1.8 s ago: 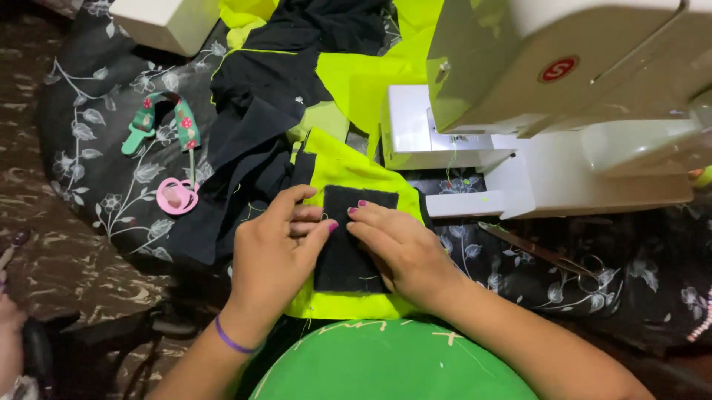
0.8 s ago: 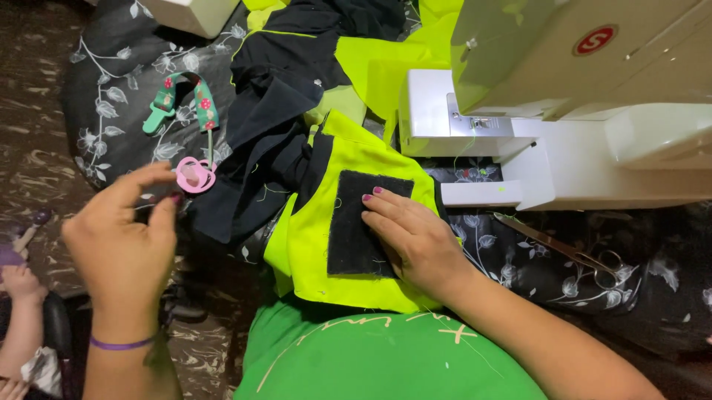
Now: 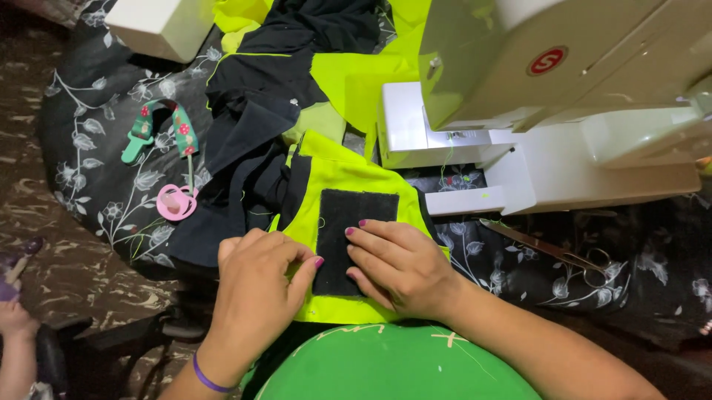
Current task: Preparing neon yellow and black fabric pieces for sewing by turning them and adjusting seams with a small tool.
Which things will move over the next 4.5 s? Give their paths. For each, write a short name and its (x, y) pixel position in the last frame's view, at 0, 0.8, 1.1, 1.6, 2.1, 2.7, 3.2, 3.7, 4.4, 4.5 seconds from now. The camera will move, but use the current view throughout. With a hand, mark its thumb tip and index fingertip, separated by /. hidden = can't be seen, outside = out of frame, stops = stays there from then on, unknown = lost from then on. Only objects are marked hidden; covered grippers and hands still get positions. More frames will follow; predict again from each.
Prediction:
black rectangular fabric patch: (354, 241) (351, 237) (352, 238) (414, 260) (536, 264) (686, 192) (701, 236) stops
short neon yellow reflective strip: hidden hidden hidden outside outside outside outside outside outside (355, 369)
left hand: (316, 261)/(307, 269) (313, 256)/(304, 265) (310, 257)/(301, 259) (265, 247)/(262, 253) (340, 318)/(328, 281) (326, 306)/(357, 287) (332, 307)/(365, 286) (367, 345)/(387, 297) (317, 380)/(295, 388) (288, 323)/(292, 313)
right hand: (348, 273)/(349, 251) (349, 266)/(351, 244) (344, 308)/(341, 260) (468, 321)/(458, 301) (597, 319)/(608, 323) (670, 217)/(684, 203) outside outside (457, 344)/(438, 325) (444, 312)/(431, 287)

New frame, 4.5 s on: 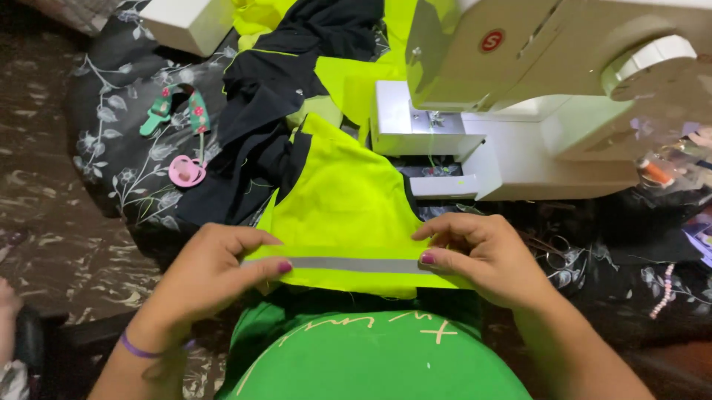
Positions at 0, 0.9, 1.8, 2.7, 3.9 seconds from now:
small neon yellow vest with black trim: (343, 206) (340, 207) (341, 195) (350, 183) (347, 222)
short neon yellow reflective strip: (350, 266) (325, 274) (346, 214) (349, 192) (141, 141)
long neon yellow reflective strip: hidden hidden (350, 288) (368, 276) hidden
left hand: (289, 264)/(292, 259) (294, 285)/(285, 266) (273, 222)/(302, 200) (288, 204)/(292, 170) (128, 141)/(131, 117)
right hand: (425, 259)/(414, 239) (379, 297)/(375, 264) (433, 227)/(417, 205) (421, 223)/(424, 199) (414, 320)/(399, 297)

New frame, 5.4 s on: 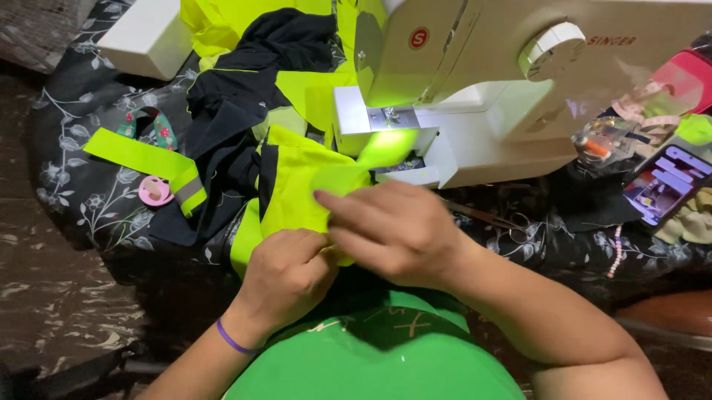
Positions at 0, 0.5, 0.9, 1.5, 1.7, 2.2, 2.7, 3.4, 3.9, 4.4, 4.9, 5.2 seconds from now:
small neon yellow vest with black trim: (311, 200) (329, 208) (331, 206) (333, 213) (331, 213) (334, 210) (335, 212) (332, 218) (335, 217) (337, 218) (338, 215) (330, 215)
long neon yellow reflective strip: (362, 167) (356, 244) (372, 251) (359, 267) (359, 266) (345, 268) (346, 268) (339, 281) (341, 279) (341, 281) (342, 276) (328, 282)
left hand: (335, 245)/(319, 262) (315, 255)/(333, 246) (351, 267)/(339, 272) (330, 310)/(322, 289) (322, 287)/(326, 279) (279, 282)/(280, 283) (278, 284)/(293, 254) (276, 246)/(262, 234) (268, 226)/(267, 234) (274, 215)/(267, 224) (296, 193)/(275, 210) (289, 209)/(264, 196)
right hand: (332, 232)/(341, 228) (400, 278)/(416, 229) (389, 269)/(415, 232) (400, 260)/(414, 236) (390, 261)/(412, 233) (404, 253)/(424, 237) (399, 276)/(411, 234) (414, 234)/(420, 221) (413, 217)/(413, 220) (411, 199)/(410, 205) (390, 197)/(407, 205) (360, 254)/(367, 227)

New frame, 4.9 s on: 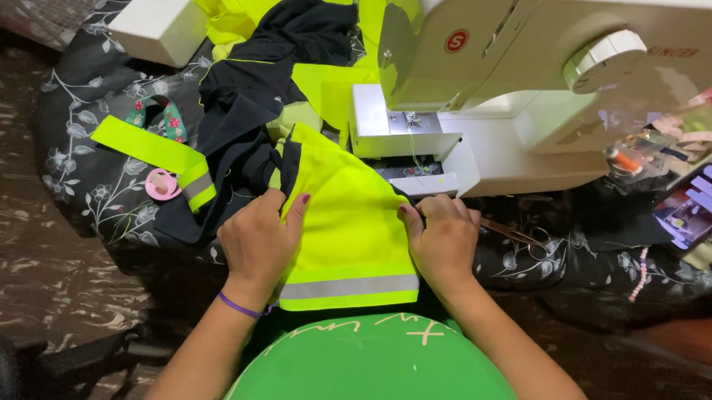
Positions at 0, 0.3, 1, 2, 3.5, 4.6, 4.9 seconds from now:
small neon yellow vest with black trim: (347, 220) (339, 224) (341, 226) (344, 227) (344, 228) (348, 238) (345, 236)
long neon yellow reflective strip: (348, 288) (335, 297) (335, 294) (347, 291) (348, 291) (373, 318) (503, 266)
left hand: (305, 199)/(282, 214) (298, 218)/(272, 203) (306, 319)/(313, 315) (296, 301)/(311, 290) (305, 295)/(313, 291) (291, 306)/(305, 290) (296, 298)/(306, 291)
right hand: (403, 207)/(420, 216) (370, 269)/(378, 241) (378, 313)/(380, 306) (406, 288)/(394, 280) (393, 304)/(390, 288) (448, 306)/(432, 277) (585, 243)/(595, 221)

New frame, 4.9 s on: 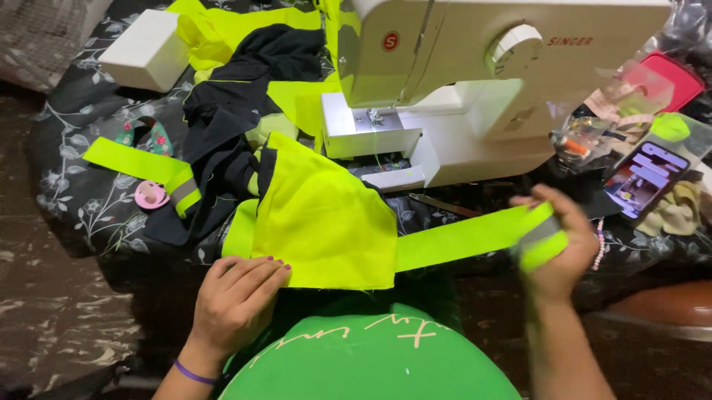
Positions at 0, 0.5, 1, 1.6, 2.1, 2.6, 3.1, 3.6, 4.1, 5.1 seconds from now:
small neon yellow vest with black trim: (320, 220) (317, 208) (324, 199) (317, 191) (320, 157) (329, 158) (338, 167) (331, 174) (332, 177) (340, 185)
long neon yellow reflective strip: (467, 238) (495, 220) (495, 220) (345, 297) (333, 266) (325, 278) (321, 248) (310, 240) (311, 245) (315, 239)
left hand: (279, 279)/(288, 272) (297, 247)/(302, 233) (257, 209)/(268, 177) (260, 147)/(262, 146) (231, 172)/(240, 171) (283, 127)/(279, 125) (286, 145)/(290, 119) (305, 149)/(315, 145) (302, 149)/(309, 146) (307, 159)/(317, 151)
right hand: (533, 208)/(540, 189) (363, 297)/(383, 227) (395, 186)/(379, 158) (329, 180)/(334, 134) (368, 130)/(359, 112) (353, 134)/(348, 85) (365, 131)/(351, 86) (339, 133)/(334, 124) (350, 123)/(350, 133) (359, 153)/(348, 137)

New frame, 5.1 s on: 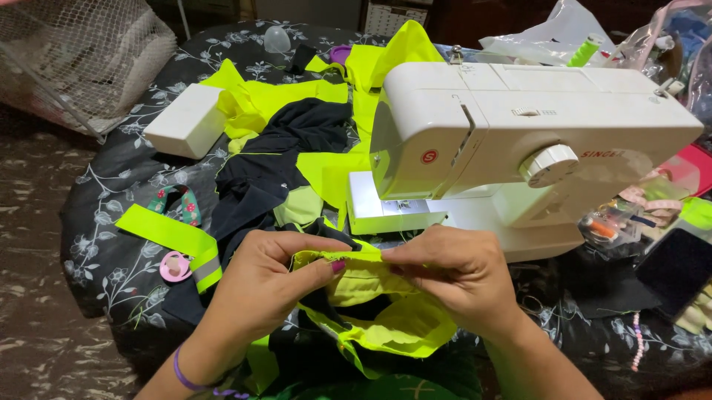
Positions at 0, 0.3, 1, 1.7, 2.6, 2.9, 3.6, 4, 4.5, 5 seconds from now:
small neon yellow vest with black trim: (376, 298) (377, 299) (381, 297) (380, 305) (384, 307) (383, 307) (379, 271) (384, 272) (382, 271) (374, 277)
long neon yellow reflective strip: (345, 348) (346, 349) (345, 351) (342, 347) (344, 355) (349, 355) (352, 322) (363, 318) (384, 333) (374, 344)
left hand: (343, 265)/(352, 253) (343, 270)/(352, 260) (333, 279)/(355, 275) (351, 290)/(350, 270) (344, 289)/(344, 288) (339, 278)/(342, 280) (366, 213)/(369, 199) (363, 224)/(373, 217) (356, 296)/(361, 292) (339, 301)/(350, 299)
right hand: (398, 268)/(388, 254) (400, 280)/(389, 267) (383, 259)/(376, 261) (376, 288)/(384, 292) (407, 300)/(411, 296) (409, 306)/(412, 307) (389, 268)/(394, 275) (418, 276)/(416, 274) (442, 298)/(434, 288) (438, 313)/(433, 303)

